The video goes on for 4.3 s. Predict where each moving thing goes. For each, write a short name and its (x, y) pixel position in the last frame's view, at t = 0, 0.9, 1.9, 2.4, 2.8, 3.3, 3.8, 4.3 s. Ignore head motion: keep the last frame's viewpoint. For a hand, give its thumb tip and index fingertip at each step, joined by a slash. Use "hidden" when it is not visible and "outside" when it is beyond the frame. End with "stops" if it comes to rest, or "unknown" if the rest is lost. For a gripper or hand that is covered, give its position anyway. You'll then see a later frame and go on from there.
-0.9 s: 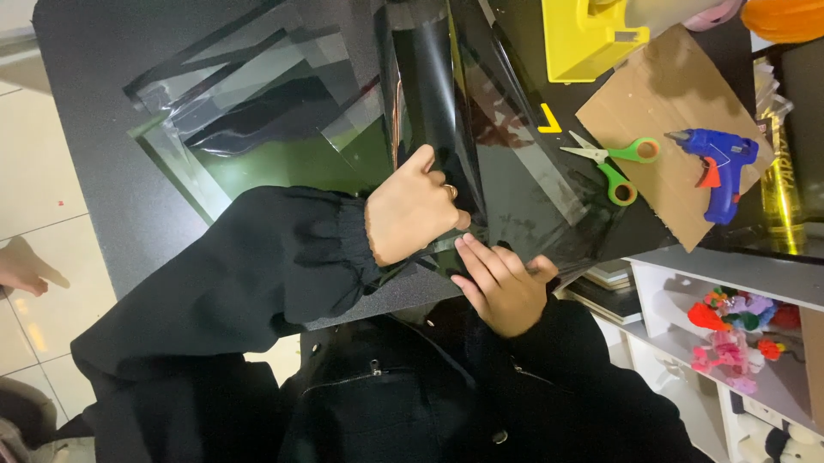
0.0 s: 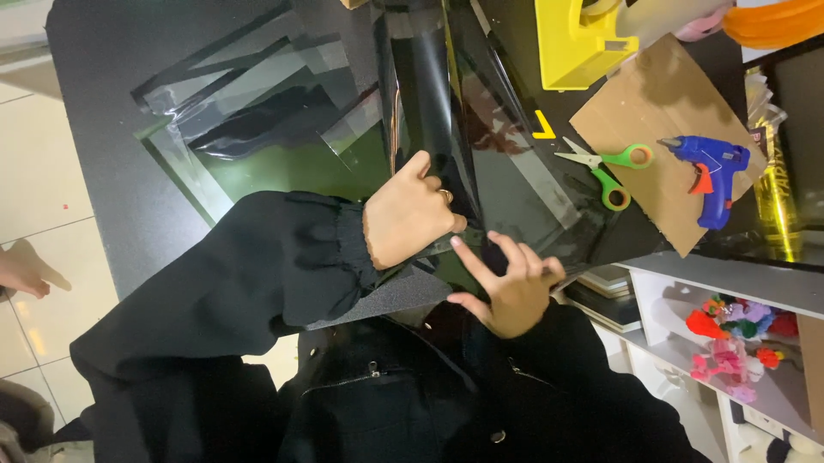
folded dark translucent wrapping sheet: (429, 129) (431, 146) (415, 147) (434, 140) (431, 144) (427, 147) (421, 156) (429, 156)
left hand: (432, 202)/(440, 229) (407, 278)/(423, 252) (430, 305)/(440, 271) (436, 307)/(439, 263) (445, 309)/(449, 264) stops
right hand: (448, 293)/(451, 242) (464, 274)/(459, 250) (460, 291)/(452, 267) (460, 299)/(442, 255) (469, 297)/(439, 252) (443, 281)/(389, 246) (408, 203)/(351, 152) (416, 40)/outside

